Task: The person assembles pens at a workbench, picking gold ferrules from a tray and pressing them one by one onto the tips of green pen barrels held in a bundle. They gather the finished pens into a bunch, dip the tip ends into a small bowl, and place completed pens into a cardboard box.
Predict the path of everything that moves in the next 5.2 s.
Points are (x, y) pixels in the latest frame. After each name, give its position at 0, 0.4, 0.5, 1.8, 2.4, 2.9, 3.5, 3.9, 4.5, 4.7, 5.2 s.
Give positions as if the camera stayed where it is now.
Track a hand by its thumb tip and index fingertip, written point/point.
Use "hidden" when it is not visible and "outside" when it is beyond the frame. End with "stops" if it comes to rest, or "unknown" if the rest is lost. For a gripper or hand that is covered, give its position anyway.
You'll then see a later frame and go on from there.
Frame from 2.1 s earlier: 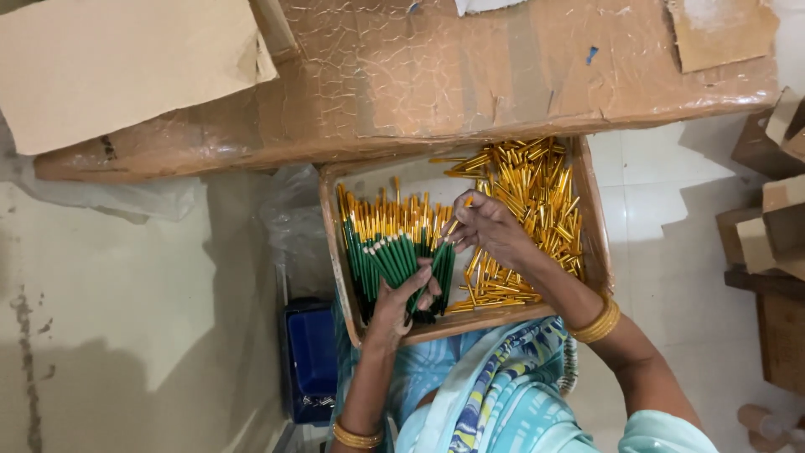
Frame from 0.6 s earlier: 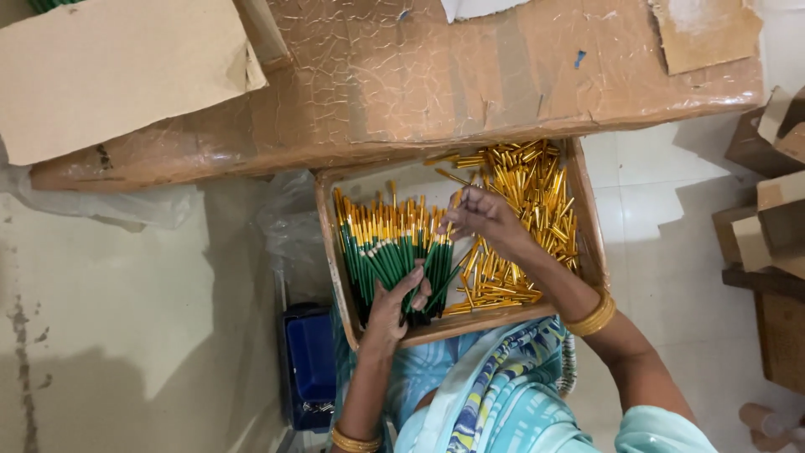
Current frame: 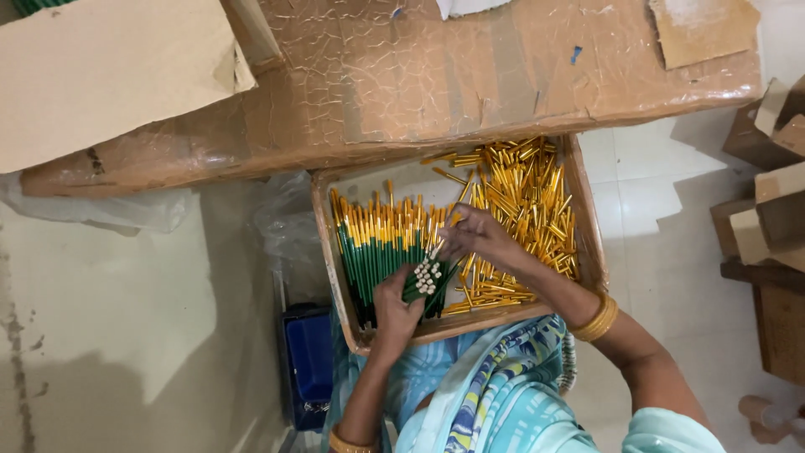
bundle of green pen barrels: (421, 282) (388, 284) (388, 276) (390, 281) (399, 271) (389, 282) (392, 268) (399, 277) (389, 278) (388, 268) (411, 280)
gold ferrule: hidden hidden hidden hidden hidden hidden hidden hidden hidden (458, 195) (446, 236)
left hand: (425, 285)/(418, 267) (405, 287)/(406, 277) (409, 281)/(411, 275) (410, 285)/(398, 264) (429, 278)/(428, 266) (405, 287)/(401, 276) (415, 276)/(419, 262) (426, 279)/(425, 267) (406, 286)/(401, 269) (412, 279)/(415, 263) (429, 280)/(427, 274)
right hand: (444, 230)/(446, 232) (452, 185)/(449, 178) (444, 194)/(442, 189) (460, 187)/(456, 177) (449, 233)/(446, 237) (461, 198)/(447, 179) (451, 217)/(448, 221) (443, 228)/(445, 235) (476, 180)/(466, 169) (450, 206)/(450, 205) (445, 235)/(444, 238)

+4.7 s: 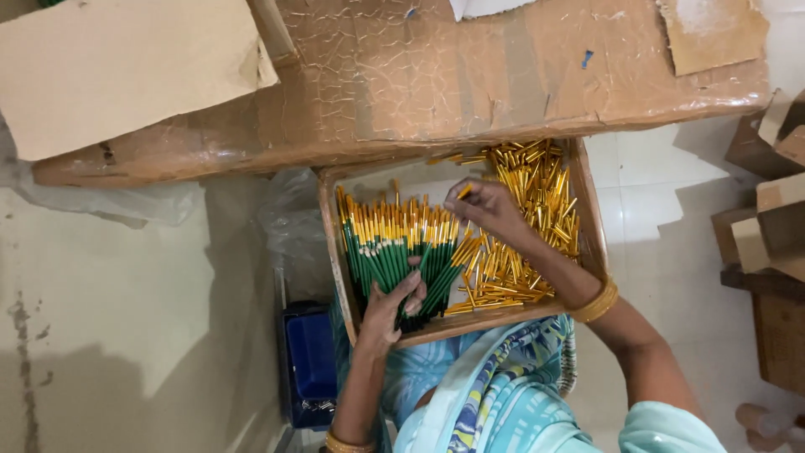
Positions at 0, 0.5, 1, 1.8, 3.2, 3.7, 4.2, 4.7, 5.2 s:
bundle of green pen barrels: (390, 266) (413, 278) (397, 279) (413, 278) (404, 263) (392, 284) (405, 263) (424, 276) (398, 268)
gold ferrule: (462, 194) (449, 235) hidden hidden hidden hidden hidden hidden hidden
gold ferrule: hidden hidden hidden hidden (432, 171) (448, 194) (465, 219) (455, 241) hidden
left hand: (414, 277)/(417, 261) (431, 278)/(429, 272) (413, 281)/(414, 269) (435, 278)/(434, 269) (435, 271)/(435, 261) (408, 290)/(408, 277) (431, 269)/(437, 259) (435, 282)/(430, 264) (412, 277)/(410, 268)
right hand: (453, 204)/(453, 203) (448, 233)/(447, 236) (476, 198)/(471, 187) (454, 234)/(453, 236) (457, 228)/(456, 233) (442, 189)/(426, 176) (465, 218)/(462, 219) (459, 233)/(458, 239) (467, 214)/(481, 213)

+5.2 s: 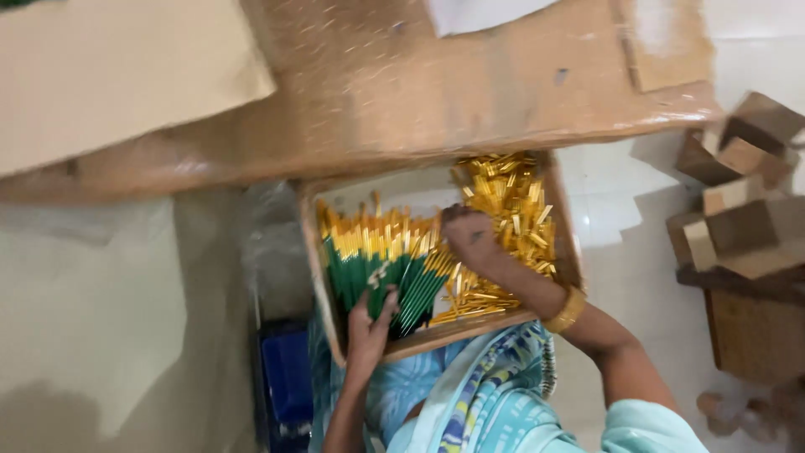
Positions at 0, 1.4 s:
bundle of green pen barrels: (379, 289) (419, 294)
left hand: (393, 298)/(391, 289) (423, 295)/(422, 278)
right hand: (444, 234)/(457, 233) (447, 246)/(446, 249)

